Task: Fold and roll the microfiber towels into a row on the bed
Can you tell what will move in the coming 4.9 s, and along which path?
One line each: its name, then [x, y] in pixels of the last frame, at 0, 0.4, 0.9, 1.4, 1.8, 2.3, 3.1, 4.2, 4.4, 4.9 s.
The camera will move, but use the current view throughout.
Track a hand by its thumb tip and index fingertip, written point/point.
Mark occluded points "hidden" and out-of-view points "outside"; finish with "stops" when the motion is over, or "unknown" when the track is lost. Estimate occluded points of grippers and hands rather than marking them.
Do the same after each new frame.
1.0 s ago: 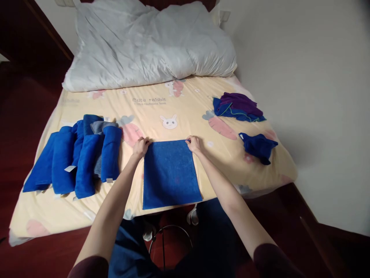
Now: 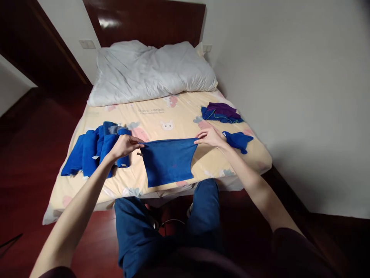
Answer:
square blue microfiber towel: [169, 161] [168, 153] [167, 152] [167, 150] [167, 150] [167, 150] [167, 150] [167, 155] stops
left hand: [145, 146]/[144, 144] [135, 136]/[134, 133] [152, 131]/[150, 131] [162, 137]/[160, 131] [163, 149]/[162, 142] [162, 166]/[160, 156] [151, 173]/[158, 168] [149, 176]/[152, 174] [150, 175]/[152, 174] [148, 172]/[148, 172]
right hand: [193, 144]/[196, 139] [201, 137]/[202, 129] [179, 131]/[180, 129] [170, 137]/[170, 131] [170, 147]/[170, 140] [175, 161]/[177, 152] [188, 169]/[181, 164] [189, 170]/[186, 168] [188, 169]/[186, 167] [190, 165]/[190, 166]

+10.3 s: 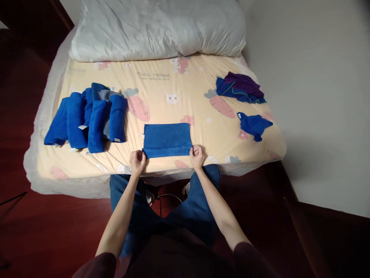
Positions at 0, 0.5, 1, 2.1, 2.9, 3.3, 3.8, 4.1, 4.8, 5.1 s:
square blue microfiber towel: [167, 141] [167, 140] [167, 140] [167, 147] [168, 147] [168, 147] [168, 146] [168, 146] [167, 150] [167, 150]
left hand: [144, 153]/[143, 153] [152, 160]/[154, 150] [146, 157]/[150, 148] [143, 154]/[145, 152] [144, 155]/[146, 153] [146, 156]/[150, 154] [151, 160]/[151, 151] [148, 158]/[149, 150] [144, 152]/[140, 147] [144, 152]/[141, 147]
right hand: [192, 148]/[193, 146] [187, 156]/[184, 147] [191, 153]/[187, 147] [191, 148]/[192, 148] [191, 148]/[191, 149] [191, 150]/[187, 150] [189, 155]/[186, 147] [189, 157]/[186, 148] [190, 149]/[192, 145] [190, 149]/[192, 145]

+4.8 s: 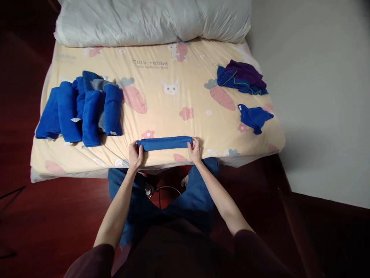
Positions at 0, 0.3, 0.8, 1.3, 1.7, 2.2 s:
left hand: [141, 146]/[138, 141] [141, 146]/[138, 140] [141, 146]/[137, 139] [148, 153]/[147, 141] [163, 143]/[160, 151] unknown
right hand: [188, 143]/[190, 138] [189, 142]/[191, 138] [189, 142]/[191, 138] [187, 141]/[185, 135] [178, 145]/[172, 138] [172, 148]/[171, 144]

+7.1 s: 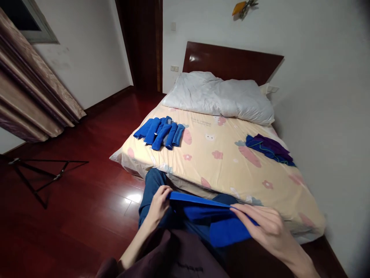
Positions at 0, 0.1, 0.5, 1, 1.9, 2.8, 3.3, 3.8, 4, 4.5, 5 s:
long bright blue microfiber towel: [217, 216] [218, 215] [192, 198] [200, 188] [237, 156] [231, 164] [222, 179] [237, 141] [241, 139] [223, 159] [221, 164]
left hand: [166, 202]/[175, 193] [155, 199]/[164, 189] [123, 180]/[130, 177] [142, 153]/[143, 153] [174, 122]/[175, 121] [170, 129]/[173, 131] [174, 136]/[174, 139] [194, 112]/[196, 113] [191, 122]/[195, 122] [181, 157]/[183, 158] [177, 166]/[180, 168]
right hand: [240, 212]/[227, 209] [252, 212]/[242, 209] [255, 215]/[261, 219] [288, 214]/[282, 215] [341, 201]/[332, 200] [348, 216]/[336, 214] [338, 217]/[330, 218] [322, 164]/[317, 163] [312, 169]/[307, 166] [270, 190]/[265, 190] [273, 200]/[268, 198]

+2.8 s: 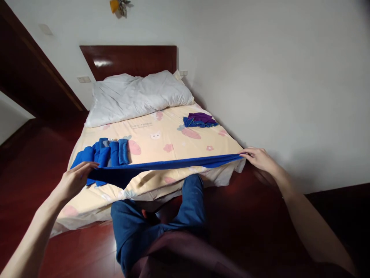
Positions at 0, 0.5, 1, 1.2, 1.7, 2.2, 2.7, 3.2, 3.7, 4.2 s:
long bright blue microfiber towel: [168, 164] [169, 181] [169, 137] [172, 133] [174, 153] [174, 158] stops
left hand: [90, 170]/[97, 168] [102, 172]/[107, 174] [114, 133]/[119, 131] [120, 143]/[125, 139] [137, 176]/[141, 174] [137, 189]/[142, 186] [172, 160]/[171, 154] [172, 162]/[170, 156] [148, 169]/[142, 164] [147, 170]/[140, 165]
right hand: [240, 154]/[237, 155] [238, 156]/[238, 158] [221, 124]/[220, 125] [220, 129]/[218, 128] [213, 155]/[211, 156] [217, 160]/[215, 161] [172, 159]/[170, 154] [173, 160]/[171, 155] [206, 152]/[208, 147] [206, 152]/[207, 147]

